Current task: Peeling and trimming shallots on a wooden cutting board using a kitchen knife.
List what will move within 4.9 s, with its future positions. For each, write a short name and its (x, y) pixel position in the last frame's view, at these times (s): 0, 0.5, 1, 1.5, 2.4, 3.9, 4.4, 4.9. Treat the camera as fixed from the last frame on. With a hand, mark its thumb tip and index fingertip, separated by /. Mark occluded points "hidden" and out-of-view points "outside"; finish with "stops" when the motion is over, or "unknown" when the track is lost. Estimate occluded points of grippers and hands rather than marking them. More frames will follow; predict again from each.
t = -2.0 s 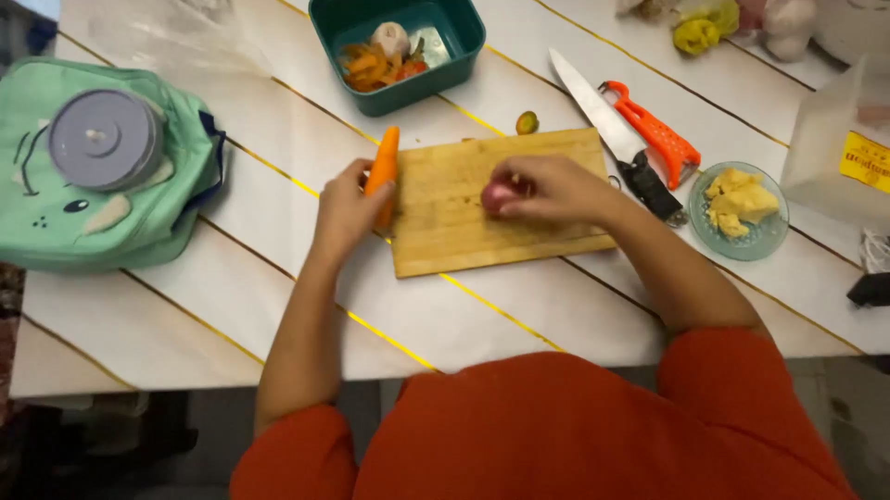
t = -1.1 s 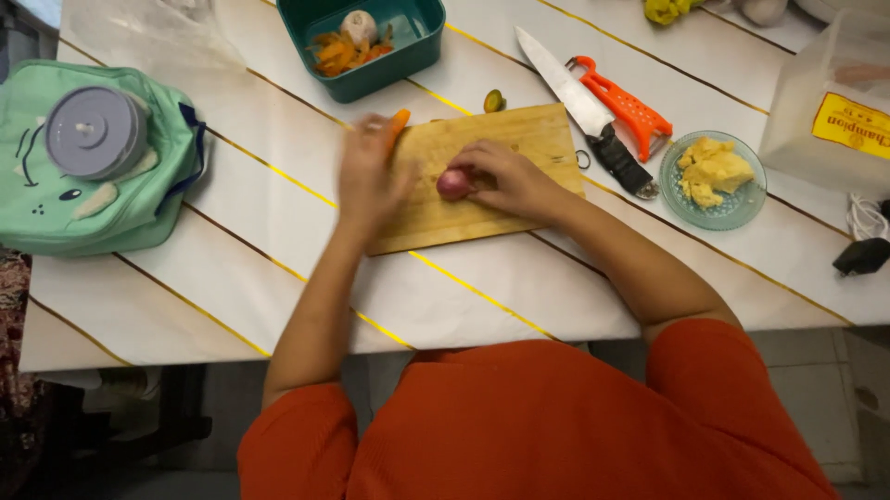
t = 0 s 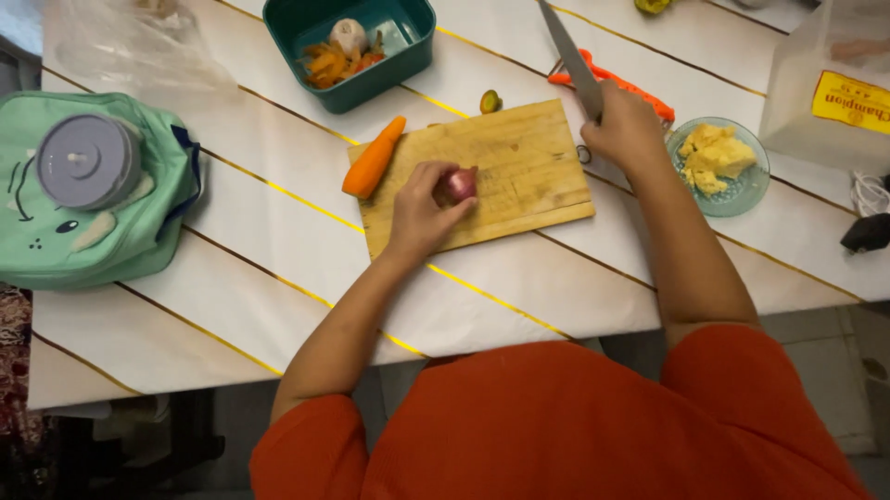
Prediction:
purple shallot: (460, 183) (459, 180) (462, 180) (463, 179) (462, 178) (461, 175) (432, 156) (442, 169)
black-handled kitchen knife: (590, 94) (570, 176) (530, 223) (532, 219) (526, 224) (502, 191) (534, 142) (539, 145)
left hand: (472, 202)/(456, 172) (479, 200)/(456, 166) (481, 198)/(457, 165) (481, 198)/(459, 164) (481, 196)/(457, 163) (479, 193)/(458, 158) (437, 176)/(420, 134) (452, 176)/(442, 139)
right hand: (596, 126)/(599, 106) (571, 208)/(576, 140) (554, 254)/(534, 207) (559, 252)/(537, 202) (563, 260)/(530, 213) (536, 221)/(497, 177) (537, 158)/(534, 128) (456, 172)/(458, 155)

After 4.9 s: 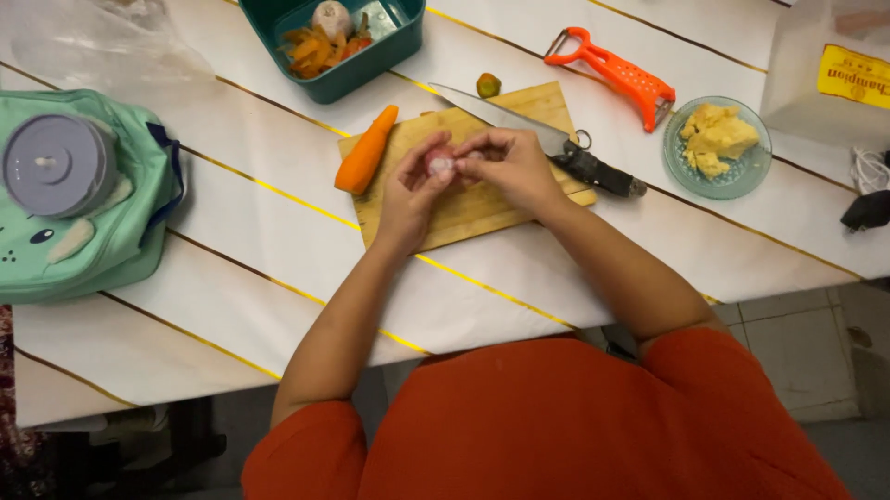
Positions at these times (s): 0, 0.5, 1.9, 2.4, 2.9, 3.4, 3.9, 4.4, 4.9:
purple shallot: (439, 165) (420, 156) (427, 159) (426, 158) (433, 158) (439, 161) (425, 150) (431, 162) (434, 164)
left hand: (451, 172)/(438, 133) (418, 157)/(414, 128) (428, 155)/(415, 140) (426, 155)/(412, 141) (434, 161)/(416, 144) (445, 168)/(423, 144) (432, 157)/(415, 131) (443, 165)/(430, 141) (449, 172)/(434, 140)
right hand: (454, 168)/(456, 149) (491, 139)/(490, 130) (445, 159)/(433, 148) (442, 151)/(432, 144) (440, 148)/(442, 145) (452, 146)/(455, 141) (437, 150)/(437, 130) (445, 128)/(440, 138) (448, 144)/(442, 145)

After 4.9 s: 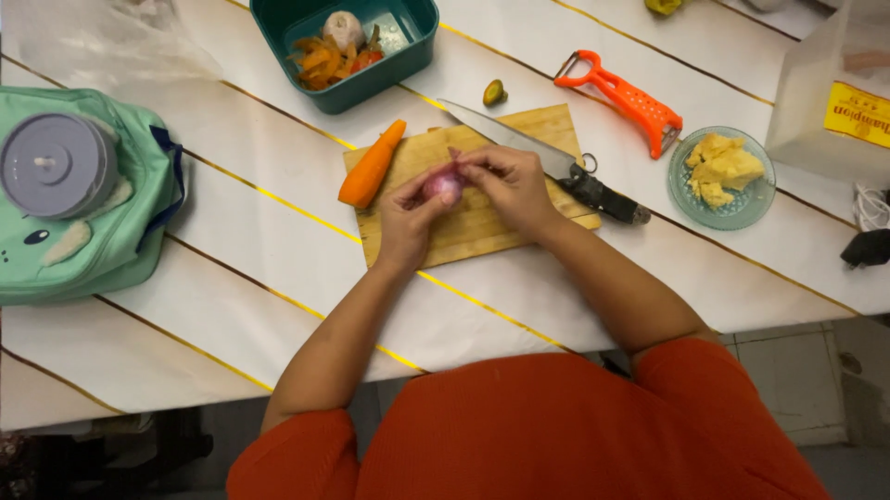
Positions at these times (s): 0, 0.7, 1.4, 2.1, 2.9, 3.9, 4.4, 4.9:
left hand: (458, 194)/(444, 160) (438, 181)/(423, 151) (453, 196)/(423, 150) (456, 198)/(433, 164) (452, 188)/(433, 164) (448, 181)/(431, 157) (455, 193)/(441, 163) (420, 178)/(442, 163)
right hand: (460, 168)/(453, 168) (442, 189)/(440, 163) (477, 183)/(460, 162) (449, 186)/(446, 183) (446, 183)/(446, 181) (452, 172)/(447, 163) (461, 173)/(471, 172) (479, 148)/(480, 144)

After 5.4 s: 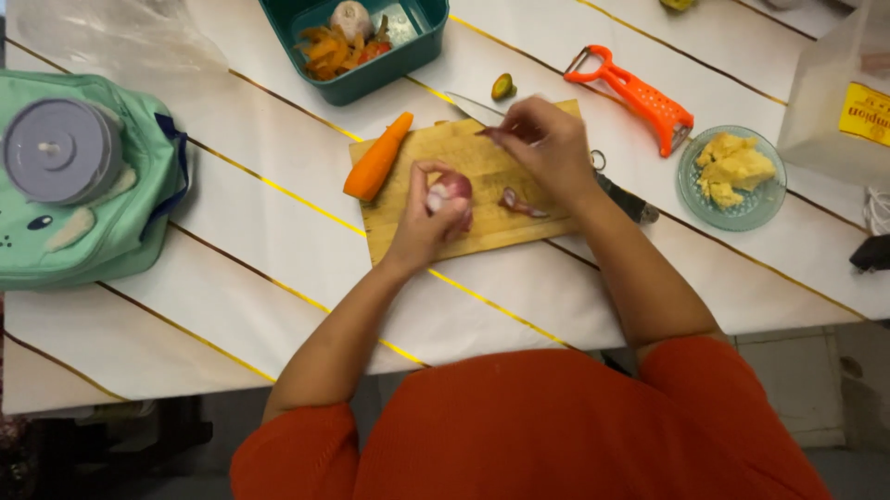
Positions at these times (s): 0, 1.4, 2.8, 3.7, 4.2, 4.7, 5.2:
left hand: (464, 205)/(447, 169) (448, 181)/(448, 156) (439, 191)/(429, 162) (445, 197)/(439, 167) (450, 187)/(436, 162) (450, 185)/(437, 158) (463, 199)/(454, 171)
right hand: (488, 135)/(499, 123) (465, 167)/(468, 164) (483, 146)/(471, 127) (481, 155)/(473, 152) (456, 178)/(455, 172) (458, 180)/(459, 178) (471, 166)/(474, 167)

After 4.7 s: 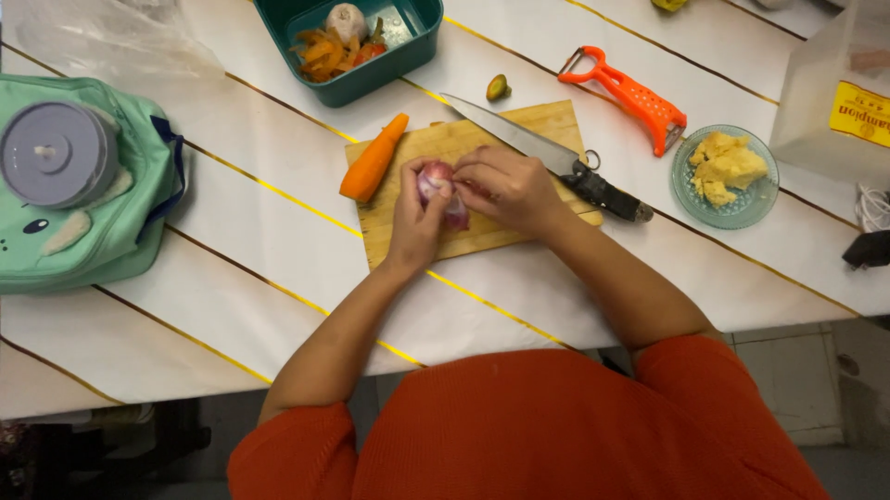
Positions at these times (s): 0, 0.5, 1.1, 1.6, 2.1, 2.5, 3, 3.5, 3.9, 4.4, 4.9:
purple shallot: (435, 181) (448, 190) (441, 175) (423, 191) (394, 176) (396, 176) (396, 175) (394, 174) (392, 173) (403, 176) (436, 179)
bunch of purple shallot peels: (490, 190) (490, 190) (490, 190) (490, 190) (486, 184) (483, 187) (508, 189) (453, 210) (497, 145) (521, 81) (538, 73)
left hand: (446, 186)/(434, 159) (459, 200)/(451, 171) (455, 188)/(423, 150) (433, 197)/(427, 172) (400, 175)/(390, 152) (401, 173)/(393, 151) (401, 171)/(393, 152) (399, 170)/(389, 151) (397, 170)/(388, 150) (385, 170)/(402, 151) (443, 199)/(425, 148)
right hand: (455, 181)/(455, 178) (467, 166)/(470, 167) (467, 167)/(465, 160) (521, 95)/(522, 94) (489, 147)/(473, 135) (482, 207)/(466, 177) (505, 215)/(508, 194) (448, 227)/(436, 198) (487, 150)/(480, 151) (516, 67)/(512, 38) (464, 178)/(459, 151)

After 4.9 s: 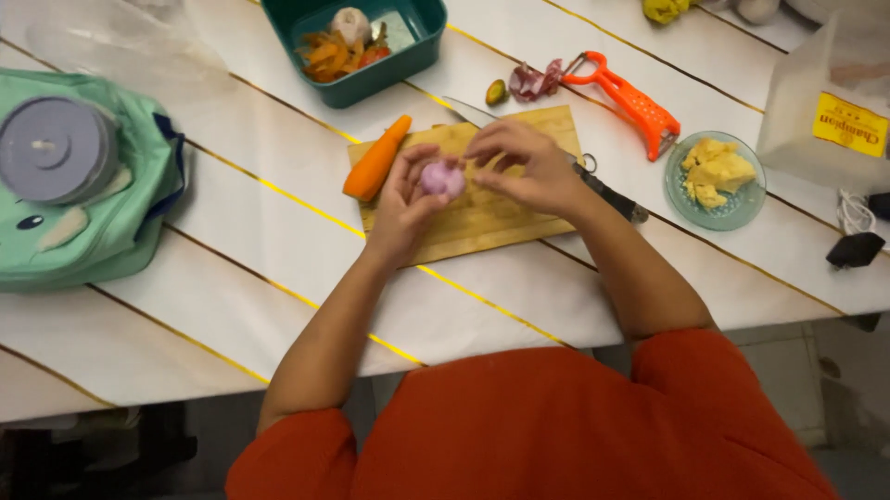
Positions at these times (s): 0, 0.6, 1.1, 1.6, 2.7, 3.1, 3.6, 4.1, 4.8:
purple shallot: (442, 179) (450, 188) (452, 187) (471, 199) (467, 197) stops
black-handled kitchen knife: (551, 160) (551, 160) (578, 163) (543, 229) (529, 249) (524, 248) (525, 249) (526, 247) (506, 223)
left hand: (449, 199)/(432, 149) (457, 190)/(434, 153) (470, 209)/(456, 165) (491, 214)/(474, 177) (477, 214)/(465, 183) stops
right hand: (472, 177)/(467, 151) (519, 185)/(510, 150) (598, 200)/(595, 162) (563, 276)/(566, 243) (556, 300)/(547, 253) (553, 301)/(542, 257) (559, 301)/(542, 256) (562, 300)/(544, 257) (546, 276)/(522, 238)

